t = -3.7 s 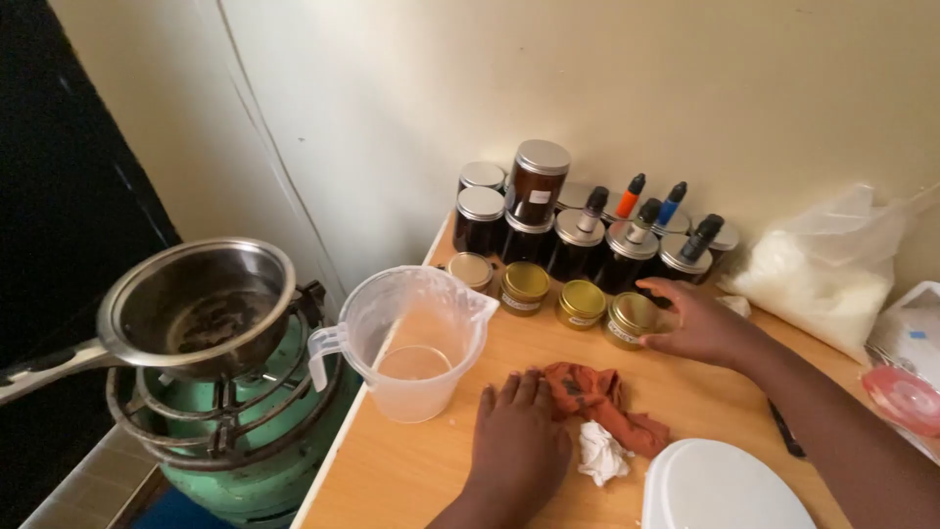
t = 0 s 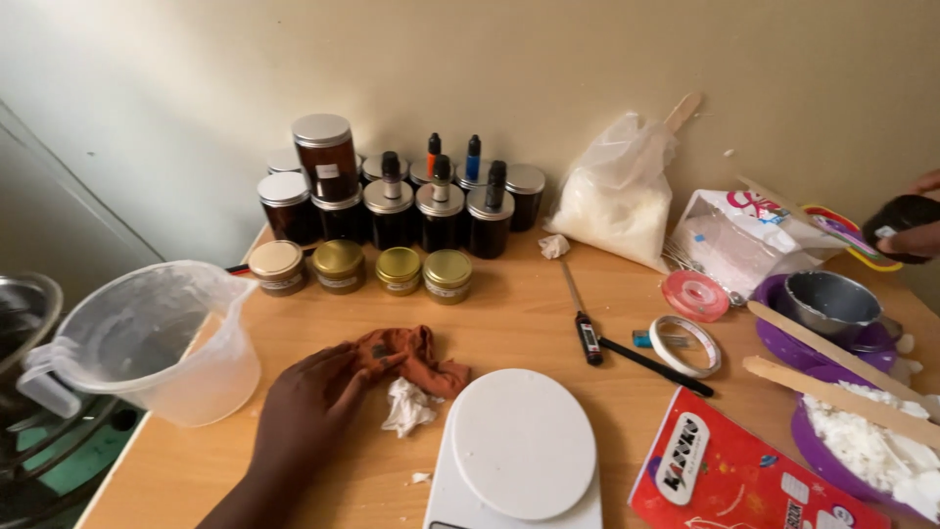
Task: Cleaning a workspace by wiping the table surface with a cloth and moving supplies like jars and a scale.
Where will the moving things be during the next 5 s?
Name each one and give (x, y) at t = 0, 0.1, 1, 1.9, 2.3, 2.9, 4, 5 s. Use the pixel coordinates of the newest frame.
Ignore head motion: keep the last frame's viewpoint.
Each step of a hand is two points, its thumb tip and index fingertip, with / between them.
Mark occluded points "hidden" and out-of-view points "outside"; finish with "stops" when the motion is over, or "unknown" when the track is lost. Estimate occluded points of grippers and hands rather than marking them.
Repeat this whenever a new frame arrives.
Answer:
small black jar: hidden (853, 221) (509, 270) (504, 279) stops
digital probe thermometer: (587, 336) (587, 336) (587, 336) (601, 343) (563, 292) (347, 321) (372, 321) (372, 321)
orange cloth: (408, 359) (408, 359) (408, 359) (408, 359) (408, 359) (408, 359) (408, 359) (561, 223)
small crumpled white tissue: (554, 245) (554, 245) (554, 245) (554, 245) (554, 245) (554, 245) (562, 265) (454, 369)
left hand: (368, 375)/(358, 353) (368, 373)/(361, 353) (364, 372)/(363, 367) (368, 377)/(365, 357) (368, 380)/(366, 362) (364, 379)/(368, 380) (375, 376)/(385, 358) (355, 370)/(349, 325)

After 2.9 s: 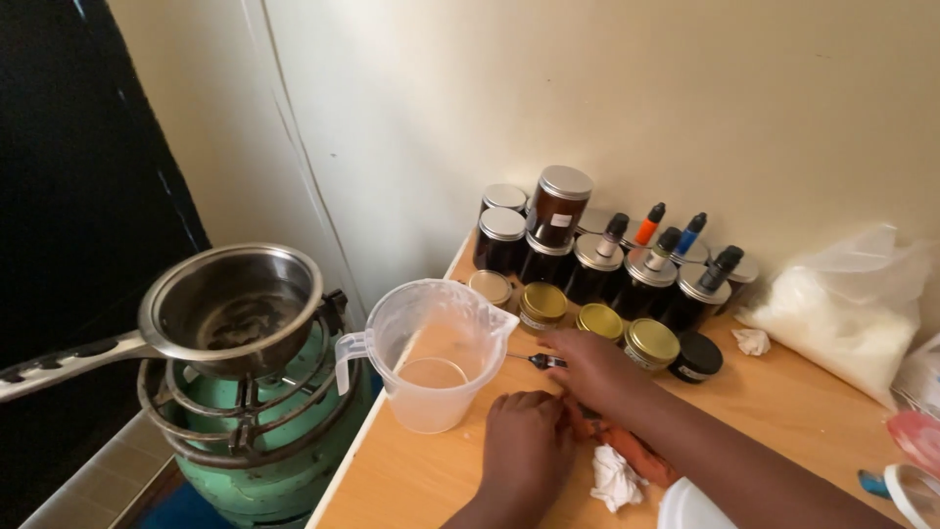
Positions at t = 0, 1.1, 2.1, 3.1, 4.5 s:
orange cloth: (624, 445) (624, 445) (802, 324) (755, 431) (737, 442)
white digital kitchen scale: (690, 510) (690, 510) (690, 510) (690, 510) outside
small crumpled white tissue: (750, 341) (746, 356) (704, 455) stops
left hand: (562, 425)/(564, 428) (585, 428)/(592, 412) (596, 424)/(584, 374) (595, 426)/(592, 404) outside
right hand: (548, 373)/(538, 337) (760, 362)/(731, 345) (818, 320)/(792, 298) (782, 416)/(729, 395) (805, 503)/outside

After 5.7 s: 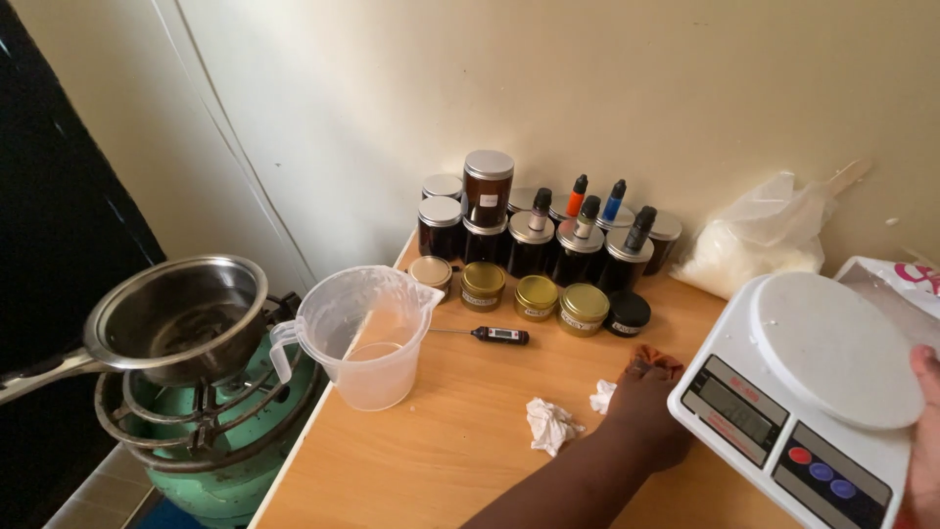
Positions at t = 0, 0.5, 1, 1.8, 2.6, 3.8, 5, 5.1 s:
orange cloth: (655, 366) (612, 421) (552, 320) (562, 403) (530, 439) (534, 389) (531, 426) (543, 428)
white digital kitchen scale: (812, 394) (764, 384) (663, 432) (670, 438) (682, 430) stops
left hand: (686, 423)/(697, 389) (600, 389)/(588, 408) (572, 330)/(592, 357) (551, 368)/(549, 420) (622, 460)/(625, 442) (483, 362)/(501, 353) (627, 469)/(633, 459) (650, 484)/(660, 479)
right hand: (917, 345)/(910, 340) (887, 350)/(882, 342) (751, 375)/(711, 377) (755, 374)/(745, 378) (775, 380)/(773, 378) (788, 383)/(768, 377) (775, 386)/(755, 383) (771, 385)/(750, 382)

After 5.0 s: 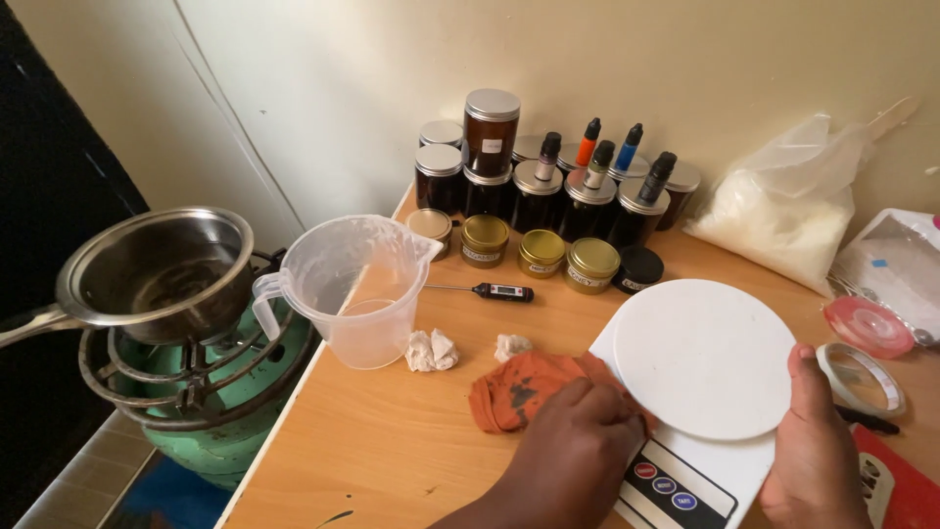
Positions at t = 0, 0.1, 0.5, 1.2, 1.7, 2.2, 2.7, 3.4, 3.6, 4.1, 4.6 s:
orange cloth: (532, 389) (545, 391) (576, 415) (588, 382) (522, 368) (599, 445) (595, 409) (596, 410) (596, 412) (579, 396) (583, 398)
white digital kitchen scale: (693, 394) (696, 393) (690, 383) (737, 382) (741, 380) (693, 377) (756, 344) (728, 354) stops
left hand: (634, 434)/(641, 424) (659, 450)/(670, 444) (708, 507)/(714, 502) (683, 487)/(684, 479) (596, 389)/(608, 384) (583, 376)/(586, 370) (568, 370)/(565, 376) (604, 382)/(605, 399) (605, 388)/(599, 401) (561, 361)/(572, 370) (605, 398)/(591, 398)
right hand: (802, 347)/(776, 345) (798, 346)/(771, 343) (805, 348)/(766, 348) (866, 350)/(830, 329) (873, 342)/(824, 325) (823, 368)/(793, 347) (922, 384)/(877, 320) (887, 381)/(854, 313) (884, 376)/(847, 314) (880, 372)/(841, 314) (882, 381)/(840, 314)

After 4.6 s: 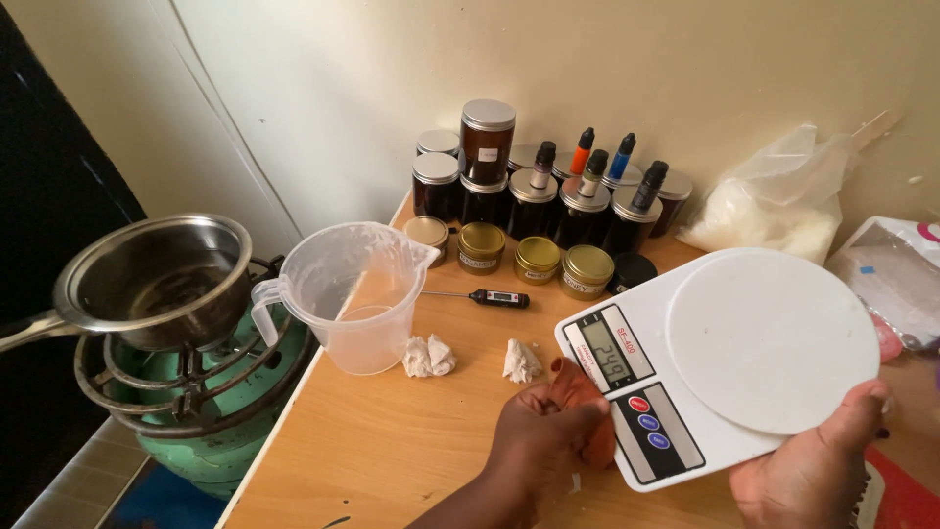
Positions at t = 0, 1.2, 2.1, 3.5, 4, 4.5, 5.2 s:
orange cloth: (585, 407) (585, 399) (582, 408) (546, 380) (553, 373) (531, 378) (563, 414)
white digital kitchen scale: (723, 361) (725, 361) (737, 352) (710, 367) (716, 367) (700, 374) (709, 370)
left hand: (606, 407)/(593, 407) (601, 404)/(577, 375) (582, 400)/(574, 389) (549, 338)/(543, 350) (580, 364)/(558, 343) (517, 327)/(506, 361) (552, 349)/(561, 362)
right hand: (878, 389)/(835, 323) (873, 386)/(837, 333) (901, 388)/(856, 317) (862, 376)/(812, 312) (868, 378)/(829, 320) (857, 378)/(809, 325) (880, 386)/(837, 342)

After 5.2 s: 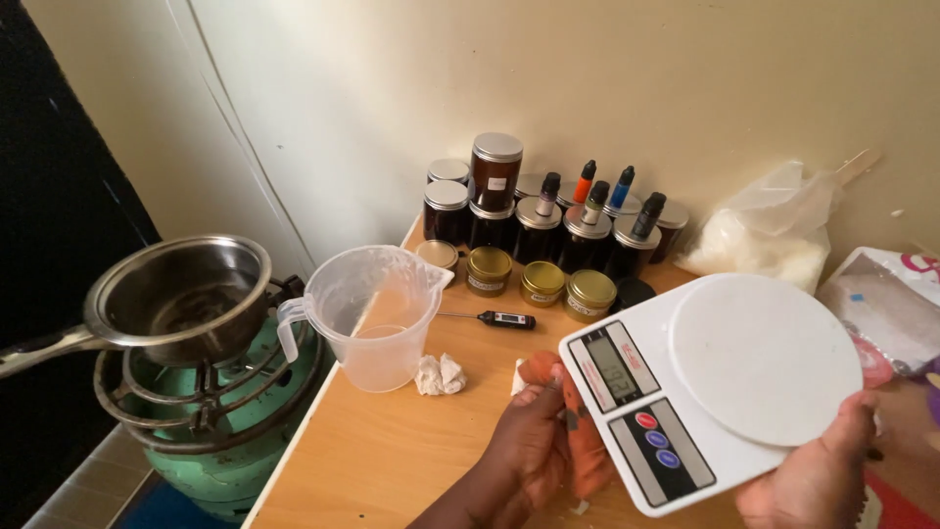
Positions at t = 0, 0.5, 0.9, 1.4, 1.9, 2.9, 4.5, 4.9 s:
orange cloth: (576, 426) (622, 441) (614, 447) (590, 423) (586, 421) (585, 432) stops
white digital kitchen scale: (714, 382) (774, 361) (752, 347) (739, 339) (714, 333) stops
black pencil: hidden hidden (811, 434) (811, 434) (811, 434) (803, 356) hidden hidden
red notebook: (899, 503) (899, 503) (899, 503) (899, 503) (899, 503) (899, 503) hidden (820, 284)
left hand: (565, 364)/(573, 376) (657, 456)/(638, 453) (626, 417)/(620, 425) (588, 401)/(593, 401) (585, 401)/(588, 399) (590, 402)/(595, 401) (600, 406)/(604, 407) (598, 402)/(605, 401)
right hand: (871, 399)/(831, 360) outside/(905, 355) unknown

